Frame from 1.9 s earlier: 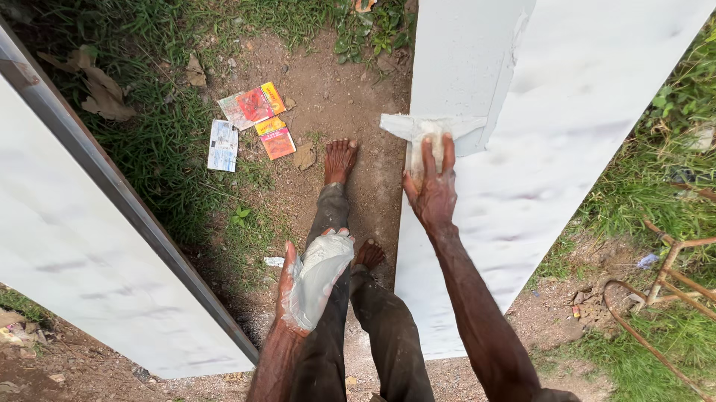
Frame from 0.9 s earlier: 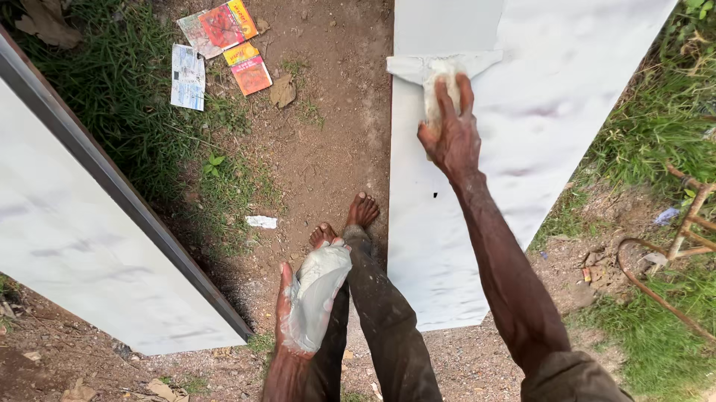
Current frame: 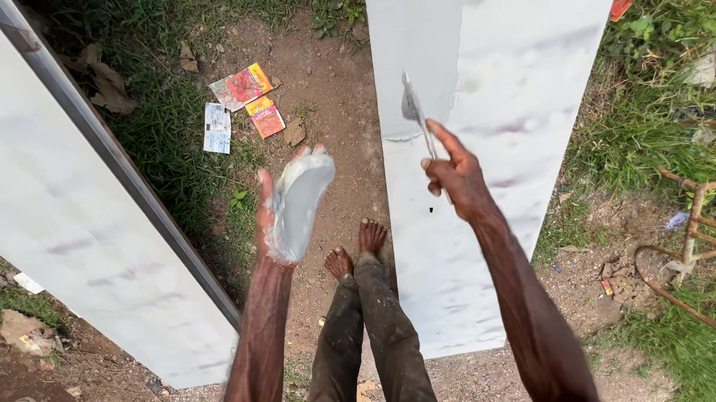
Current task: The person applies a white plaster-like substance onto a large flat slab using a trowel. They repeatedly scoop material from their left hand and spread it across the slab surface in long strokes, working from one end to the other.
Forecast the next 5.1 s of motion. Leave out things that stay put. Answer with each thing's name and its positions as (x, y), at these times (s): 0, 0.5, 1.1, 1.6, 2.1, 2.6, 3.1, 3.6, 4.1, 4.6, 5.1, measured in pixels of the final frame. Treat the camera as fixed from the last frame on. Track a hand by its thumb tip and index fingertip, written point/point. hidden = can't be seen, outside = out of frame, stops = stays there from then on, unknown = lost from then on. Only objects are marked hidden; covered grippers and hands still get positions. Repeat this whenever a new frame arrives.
plaster-coated T-shaped trowel: (420, 118) (420, 161) (421, 192) (417, 251) (429, 137) (426, 148) (423, 159) (414, 259) (410, 296) (426, 388) outside
left hand: (253, 175)/(308, 153) (285, 274)/(320, 259) (293, 298)/(324, 284) (306, 304)/(334, 292) (297, 305)/(332, 290) (290, 298)/(324, 280) (298, 316)/(332, 298) (308, 329)/(334, 317) (318, 298)/(350, 289) outside/(390, 333) unknown

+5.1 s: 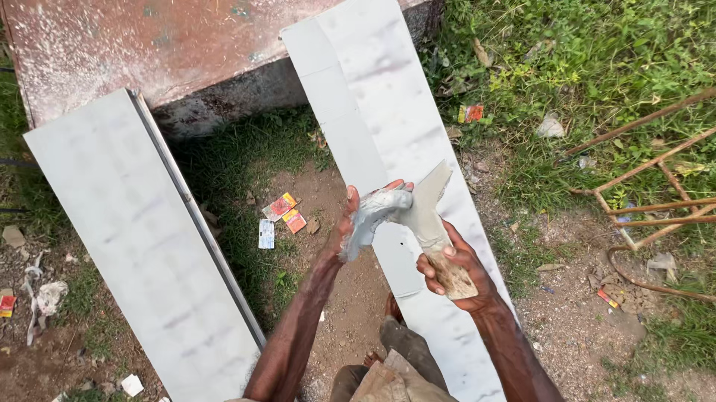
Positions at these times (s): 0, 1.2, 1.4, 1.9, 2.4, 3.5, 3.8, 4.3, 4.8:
plaster-coated T-shaped trowel: (432, 227) (397, 161) (404, 144) (426, 151) (350, 114) (341, 29) (343, 31) (341, 31) (350, 53)
left hand: (347, 192)/(400, 182) (404, 104)/(417, 137) (393, 80)/(429, 89) (349, 65)/(399, 88) (319, 98)/(349, 93) (298, 152)/(316, 152) (297, 164)/(314, 165) (302, 157)/(319, 157) (303, 147)/(320, 147)
right hand: (448, 251)/(428, 220) (439, 154)/(387, 151) (441, 158)/(391, 148) (461, 159)/(416, 152) (353, 139)/(352, 108) (347, 44)/(344, 22) (348, 43)/(344, 22) (342, 45)/(340, 24) (352, 69)/(354, 48)

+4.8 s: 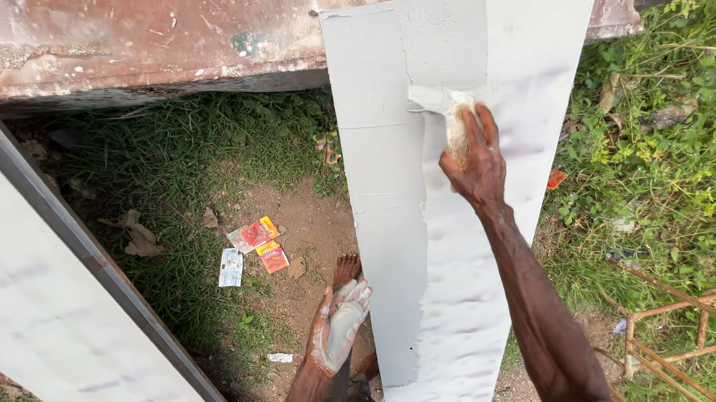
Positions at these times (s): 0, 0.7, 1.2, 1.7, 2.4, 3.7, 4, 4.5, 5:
plaster-coated T-shaped trowel: (455, 114) (450, 53) (452, 221) (461, 377) (454, 201) (444, 271) (444, 324) (437, 361) (438, 393)
left hand: (324, 288)/(352, 280) (323, 282)/(350, 275) (359, 255)/(380, 241) (447, 294)/(468, 284) (362, 327)/(380, 320) (366, 358)/(385, 348) (373, 382)/(390, 373) (379, 386)/(392, 382) (401, 384)/(399, 378)
right hand: (448, 148)/(467, 106) (440, 102)/(457, 56) (443, 252)/(459, 222) (504, 381)/(451, 358) (450, 233)/(459, 198) (437, 298)/(445, 268) (436, 346)/(444, 323) (428, 377)/(439, 363) outside/(445, 393)

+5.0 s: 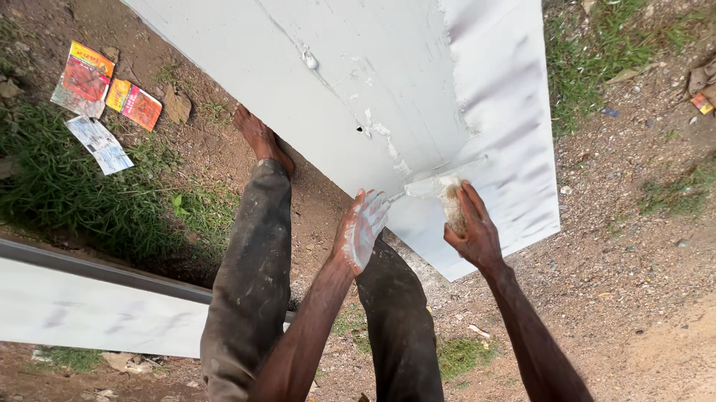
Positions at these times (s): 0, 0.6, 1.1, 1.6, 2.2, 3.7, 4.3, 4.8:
plaster-coated T-shaped trowel: (446, 193) (389, 193) outside outside (396, 110) (471, 225) hidden hidden
left hand: (359, 195)/(375, 195) (214, 89)/(313, 57) (133, 46)/(247, 52) (83, 136)/(169, 117) (232, 208)/(276, 190) outside/(70, 83) outside outside
right hand: (445, 227)/(456, 188) (392, 234)/(397, 180) outside outside (401, 156)/(391, 113) (476, 342)/(431, 203) unknown

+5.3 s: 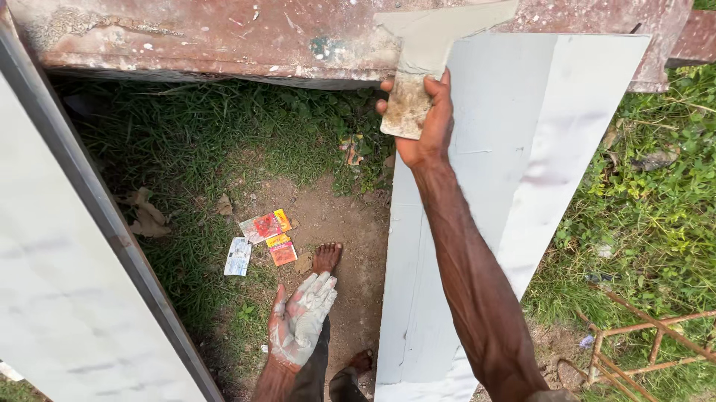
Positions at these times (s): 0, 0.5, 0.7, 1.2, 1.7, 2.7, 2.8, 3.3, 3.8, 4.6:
plaster-coated T-shaped trowel: (425, 50) (458, 53) (458, 63) (417, 257) (388, 383) (438, 384) (452, 370) (474, 162) (448, 60) (443, 98)
left hand: (278, 289)/(315, 276) (268, 298)/(305, 282) (267, 299)/(303, 284) (274, 327)/(310, 312) (311, 381)/(331, 371) (334, 360)/(361, 327) (346, 336)/(378, 316) (305, 278)/(342, 264) (278, 284)/(312, 274) (289, 278)/(323, 268)
right hand: (436, 80)/(435, 54) (473, 73)/(458, 42) (474, 80)/(457, 47) (431, 275)/(417, 257) (398, 396)/(391, 382) outside/(430, 380) outside/(440, 368) (467, 198)/(478, 168) (438, 102)/(459, 61) (434, 136)/(451, 104)

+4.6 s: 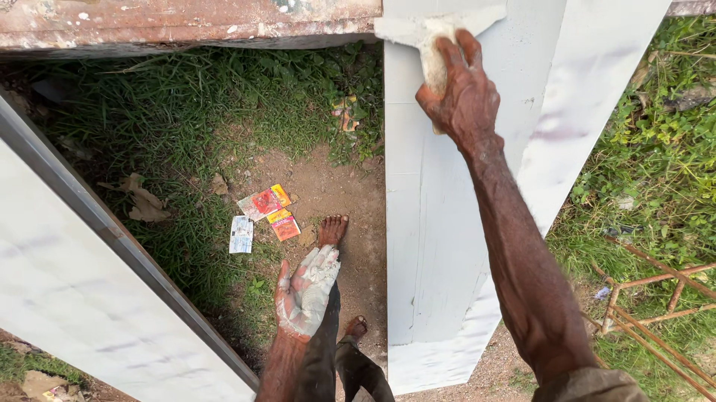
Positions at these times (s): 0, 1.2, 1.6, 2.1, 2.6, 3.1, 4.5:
plaster-coated T-shaped trowel: (437, 42) (431, 237) (446, 5) (439, 9) (436, 84) (417, 254) outside
left hand: (281, 261)/(317, 247) (319, 177)/(369, 158) (282, 245)/(315, 234) (279, 261)/(310, 251) (281, 268)/(313, 255) (296, 374)/(322, 352) (433, 379)/(448, 385)
right hand: (429, 91)/(447, 49) (432, 267)/(434, 225) (436, 60)/(462, 4) (431, 48)/outside (427, 128)/(445, 88) (410, 281)/(421, 256) outside

